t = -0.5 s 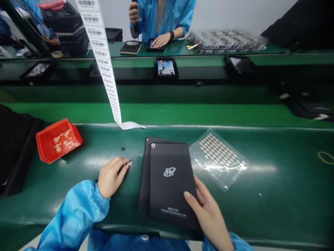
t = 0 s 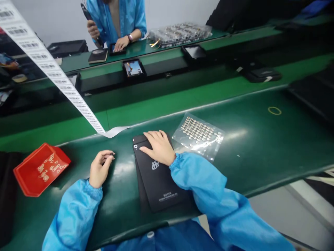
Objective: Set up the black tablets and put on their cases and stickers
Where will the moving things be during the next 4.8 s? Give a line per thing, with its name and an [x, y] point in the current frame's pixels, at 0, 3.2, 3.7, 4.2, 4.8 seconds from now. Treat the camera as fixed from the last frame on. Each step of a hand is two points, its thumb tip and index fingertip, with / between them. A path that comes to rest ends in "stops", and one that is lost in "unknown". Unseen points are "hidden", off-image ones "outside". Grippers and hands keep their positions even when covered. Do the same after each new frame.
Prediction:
black tablet case with white logo: [159, 174] hidden hidden [157, 182] [157, 182]
left hand: [111, 155]/[112, 151] [125, 164]/[124, 164] [121, 156]/[122, 166] [119, 156]/[124, 158] [132, 161]/[134, 160]

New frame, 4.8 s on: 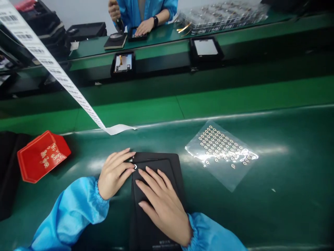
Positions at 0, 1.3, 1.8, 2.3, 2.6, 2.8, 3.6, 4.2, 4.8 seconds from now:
small camera ring sticker: hidden hidden hidden hidden hidden hidden [134, 180] [120, 205] [143, 164]
left hand: [132, 167]/[134, 167] [110, 159]/[108, 156] [113, 164]/[116, 154] [110, 158]/[112, 149] unknown
right hand: [143, 196]/[136, 182] [138, 154]/[133, 137] [156, 145]/[152, 137] [201, 141]/[201, 141] [196, 135]/[201, 138] [197, 134]/[201, 138] [133, 181]/[134, 182] [121, 212]/[116, 218] [144, 167]/[143, 172]

